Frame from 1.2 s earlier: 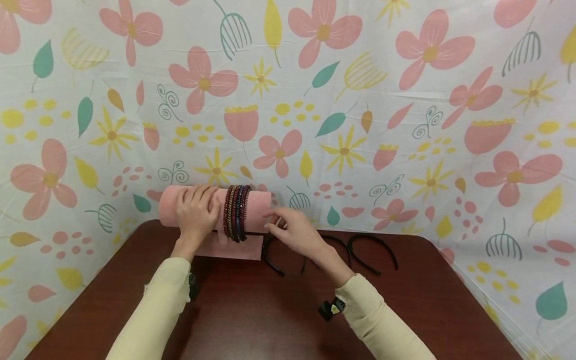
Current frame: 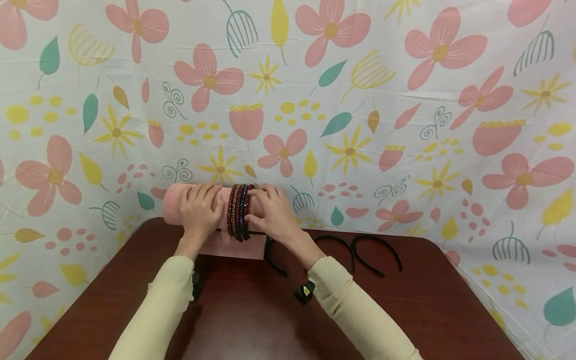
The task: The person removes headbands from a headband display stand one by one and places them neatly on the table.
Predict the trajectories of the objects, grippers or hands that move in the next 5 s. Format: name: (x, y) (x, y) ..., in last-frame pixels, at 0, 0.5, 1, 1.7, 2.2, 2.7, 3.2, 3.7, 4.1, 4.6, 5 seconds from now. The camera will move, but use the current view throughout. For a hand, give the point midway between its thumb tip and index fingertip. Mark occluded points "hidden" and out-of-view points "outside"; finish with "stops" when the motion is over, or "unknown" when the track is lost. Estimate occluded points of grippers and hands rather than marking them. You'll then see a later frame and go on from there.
dark brown beaded headband: (248, 205) (248, 205) (251, 206) (262, 206) (269, 204) (276, 187) (299, 187) (319, 190) (331, 196) (357, 204) (375, 210)
right hand: (256, 205) (254, 205) (258, 208) (269, 207) (276, 208) (284, 205) (297, 210) (314, 213) (326, 217) (349, 221) (367, 227)

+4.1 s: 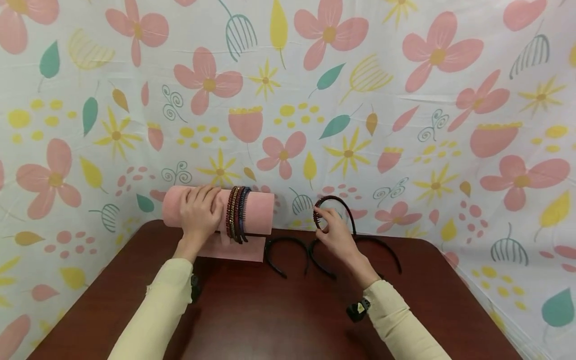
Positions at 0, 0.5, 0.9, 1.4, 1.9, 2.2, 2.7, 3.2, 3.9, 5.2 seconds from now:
dark brown beaded headband: (330, 198) (355, 205) (373, 211) (397, 221) (414, 232) (419, 238) (420, 239) stops
right hand: (325, 219) (348, 223) (366, 229) (384, 235) (400, 245) (406, 249) (406, 249) (405, 250) (391, 236) (331, 222)

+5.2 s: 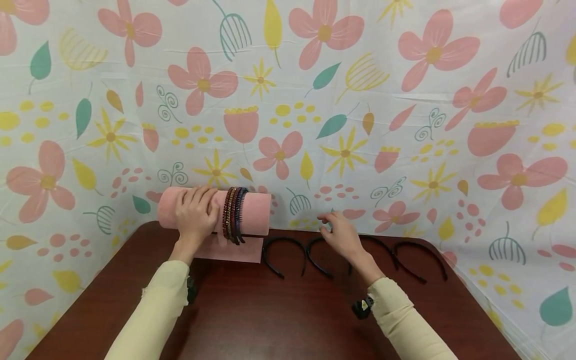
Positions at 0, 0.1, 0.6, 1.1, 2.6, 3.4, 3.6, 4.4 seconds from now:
right hand: (328, 223) (324, 221) (305, 218) (296, 219) (272, 218) (256, 223) (251, 221) (246, 215)

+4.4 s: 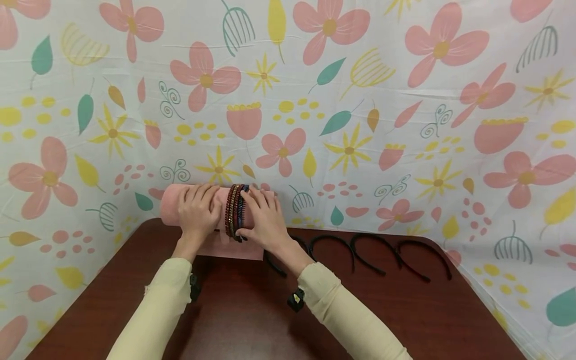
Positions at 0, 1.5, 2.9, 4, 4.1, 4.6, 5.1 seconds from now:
blue beaded headband: (241, 209) (265, 209) (269, 209) (277, 232) (276, 236) (276, 253) (282, 256)
right hand: (248, 212) (272, 209) (277, 212) (286, 241) (286, 246) (286, 260) (290, 263)

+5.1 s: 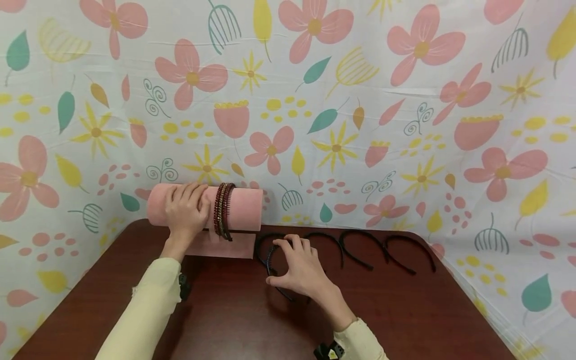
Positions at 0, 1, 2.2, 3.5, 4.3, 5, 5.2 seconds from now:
blue beaded headband: (272, 253) (267, 272) (267, 277) (266, 271) (271, 268) stops
right hand: (279, 260) (276, 283) (274, 292) (275, 275) (257, 244) (243, 239) (241, 237)

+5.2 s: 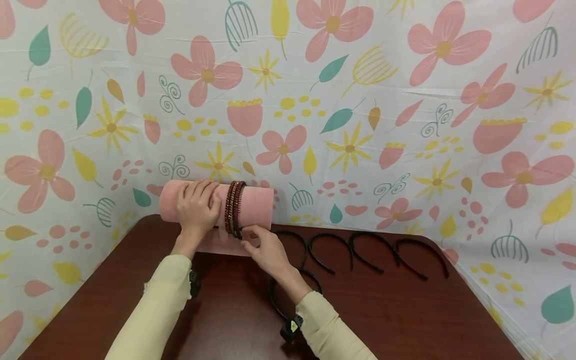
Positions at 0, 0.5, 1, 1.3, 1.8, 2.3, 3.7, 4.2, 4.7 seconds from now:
red beaded headband: (237, 206) (236, 206) (241, 207) (244, 207) (257, 206) (271, 204) (306, 209) (324, 223) (336, 235)
right hand: (251, 236) (247, 236) (253, 235) (259, 235) (272, 235) (282, 235) (325, 255) (338, 269) (349, 280)

